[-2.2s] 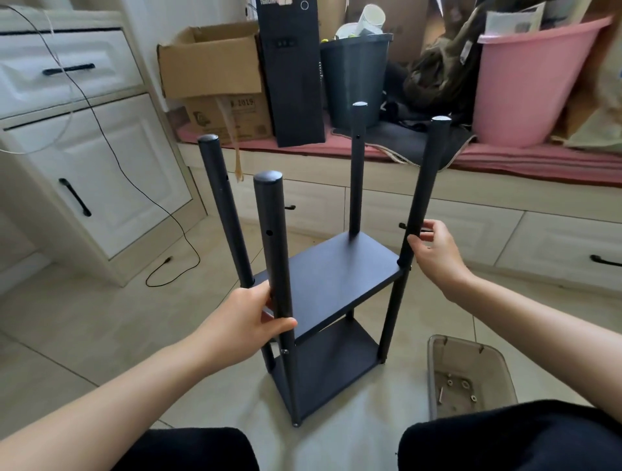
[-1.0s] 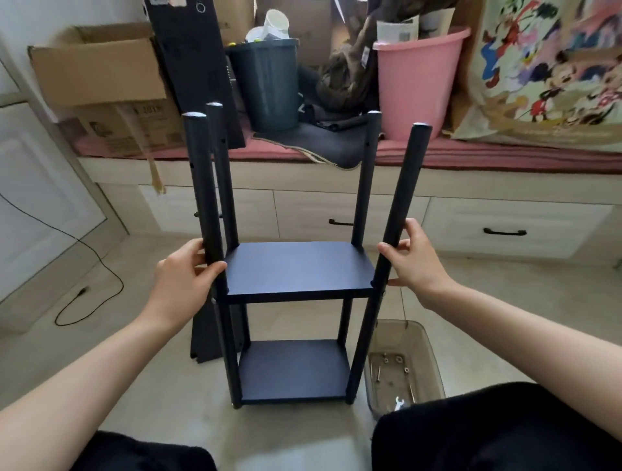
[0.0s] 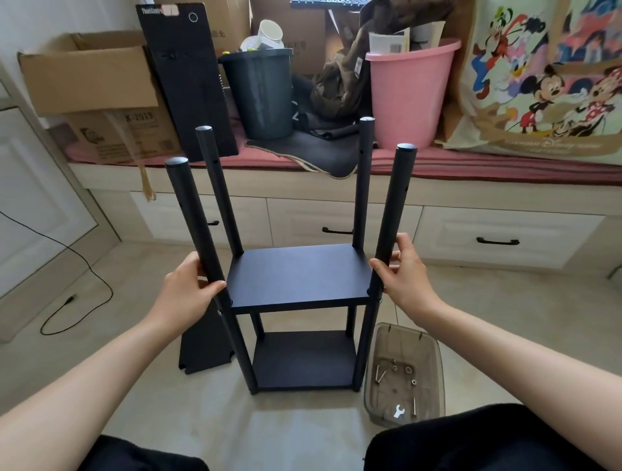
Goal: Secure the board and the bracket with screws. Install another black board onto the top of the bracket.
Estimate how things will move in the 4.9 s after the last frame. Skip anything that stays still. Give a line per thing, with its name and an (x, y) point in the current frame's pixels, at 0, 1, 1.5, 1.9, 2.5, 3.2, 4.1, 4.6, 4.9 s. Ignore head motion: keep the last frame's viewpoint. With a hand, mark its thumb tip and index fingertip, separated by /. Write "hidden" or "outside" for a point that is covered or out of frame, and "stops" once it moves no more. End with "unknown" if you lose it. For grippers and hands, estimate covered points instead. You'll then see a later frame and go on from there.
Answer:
black notched board: (205, 337) (205, 337) (205, 337) (205, 337) (200, 326) (191, 329) (108, 321) (128, 287) (169, 265)
left hand: (224, 283)/(217, 268) (195, 296)/(193, 283) (120, 344)/(126, 342) (143, 384)/(146, 382) (191, 366)/(182, 358) (164, 353)/(165, 355) (75, 326)/(89, 326) (28, 282)/(37, 293) (12, 242)/(29, 265)
right hand: (373, 258)/(380, 243) (368, 286)/(367, 288) (213, 351)/(216, 355) (201, 375)/(210, 381) (222, 356)/(235, 357) (202, 354)/(212, 352) (125, 324)/(134, 323) (172, 279)/(183, 283) (260, 248)/(256, 256)

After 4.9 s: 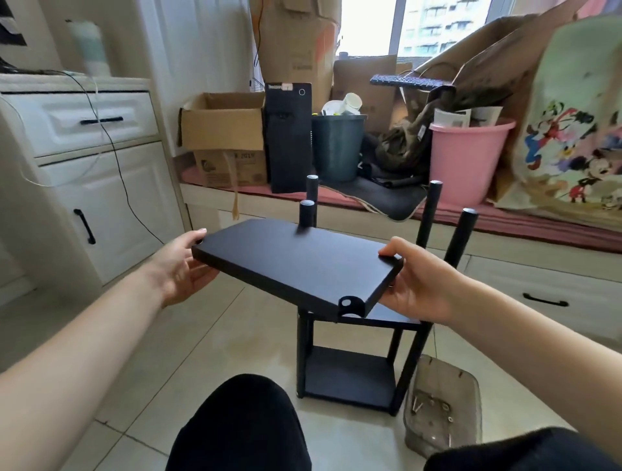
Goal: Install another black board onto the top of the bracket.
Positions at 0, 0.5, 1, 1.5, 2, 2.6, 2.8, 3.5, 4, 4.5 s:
black notched board: (299, 262) (328, 211) (372, 178) (379, 183) (380, 195) (378, 197) (377, 197) (364, 207) (372, 188) (372, 194)
left hand: (211, 233)/(214, 249) (226, 195)/(232, 204) (283, 164)/(286, 175) (304, 169)/(305, 177) (311, 184)/(312, 190) (310, 179)/(314, 191) (311, 172)/(314, 181) (309, 173)/(317, 177) (314, 171)/(317, 178) (321, 167)/(322, 176)
right hand: (371, 257)/(364, 263) (438, 195)/(419, 203) (472, 172)/(471, 172) (456, 179)/(456, 181) (450, 192)/(447, 193) (449, 188)/(446, 192) (448, 186)/(445, 189) (437, 188)/(432, 193) (445, 178)/(443, 177) (442, 184)/(438, 188)

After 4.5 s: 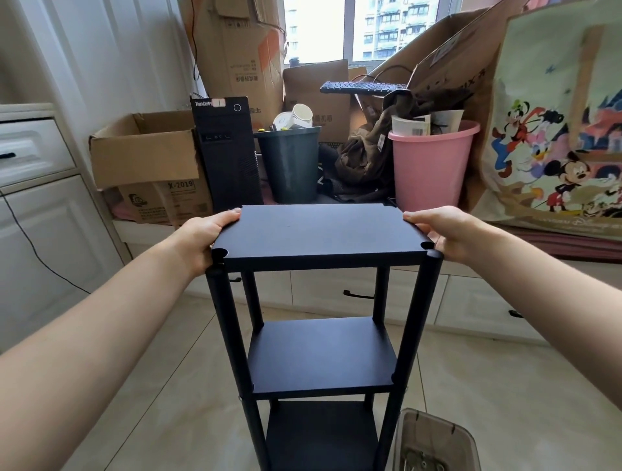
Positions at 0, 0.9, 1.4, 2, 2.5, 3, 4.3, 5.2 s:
black notched board: (320, 233) (322, 238) (321, 243) (316, 244) (316, 247) (322, 236) (328, 242) (323, 243)
left hand: (243, 212)/(247, 221) (232, 252)/(239, 266) (231, 262)/(238, 265) (237, 207)/(243, 232) (234, 211)/(244, 230) (224, 198)/(250, 221) (244, 217)/(250, 233) (223, 210)/(246, 228)
right hand: (401, 218)/(398, 222) (388, 232)/(381, 238) (388, 233)/(381, 237) (391, 238)/(382, 244) (377, 215)/(379, 228) (383, 212)/(380, 226) (383, 214)/(376, 221) (383, 215)/(382, 230)

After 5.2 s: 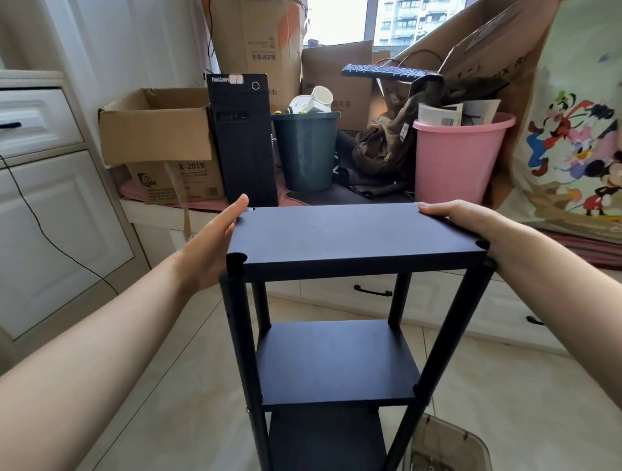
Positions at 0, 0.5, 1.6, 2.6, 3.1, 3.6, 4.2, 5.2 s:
left hand: (244, 194)/(268, 215) (251, 195)/(261, 216) (248, 205)/(259, 225) (260, 244)/(269, 263) (260, 251)/(273, 261) (260, 248)/(272, 257) (257, 239)/(271, 244) (254, 236)/(259, 251)

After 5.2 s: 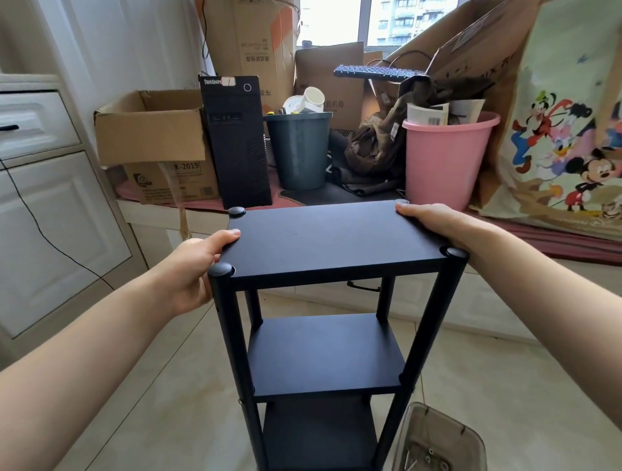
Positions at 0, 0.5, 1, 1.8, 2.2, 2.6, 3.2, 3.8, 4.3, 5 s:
black four-post shelf frame: (326, 355) (326, 355) (326, 355) (326, 355) (326, 355) (326, 355) (320, 373) (307, 383) (306, 390) (287, 374)
black notched board: (329, 240) (328, 238) (327, 238) (326, 256) (327, 266) (328, 265) (323, 271) (308, 277) (309, 280) (288, 266)
left hand: (241, 232)/(246, 246) (241, 226)/(242, 242) (241, 228)/(244, 242) (242, 245)/(247, 263) (247, 258)/(250, 273) (250, 258)/(257, 268) (241, 268)/(242, 270) (219, 273)/(224, 278) (202, 273)/(211, 285) (190, 283)/(175, 267)
right hand: (392, 205)/(402, 222) (403, 207)/(403, 224) (403, 206)/(405, 221) (398, 224)/(398, 240) (399, 233)/(398, 250) (400, 231)/(397, 251) (461, 249)/(425, 268) (446, 258)/(410, 290) (415, 283)/(420, 293) (384, 288)/(376, 296)

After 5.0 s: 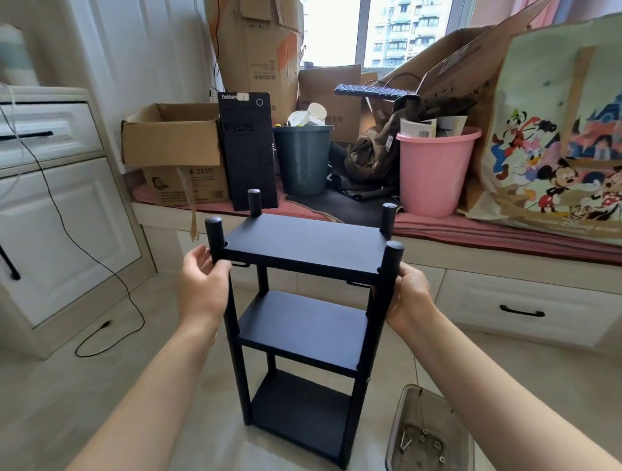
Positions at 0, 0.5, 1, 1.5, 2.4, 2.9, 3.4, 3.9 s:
black four-post shelf frame: (303, 330) (296, 343) stops
black notched board: (303, 244) (286, 244) (288, 244) (286, 241) (286, 243) (287, 245) (288, 239) (290, 241)
left hand: (223, 256)/(209, 244) (347, 320)/(328, 262) (337, 313)/(333, 267) (334, 298)/(326, 269) (322, 303)/(318, 274) (322, 303)/(315, 265) (309, 304)/(296, 270) (310, 306)/(270, 246)
right hand: (382, 262)/(375, 267) (337, 274)/(318, 275) (329, 259)/(327, 267) (326, 259)/(321, 264) (337, 250)/(318, 254) (334, 257)/(335, 263) (324, 265)/(328, 271) (325, 265)/(322, 270)

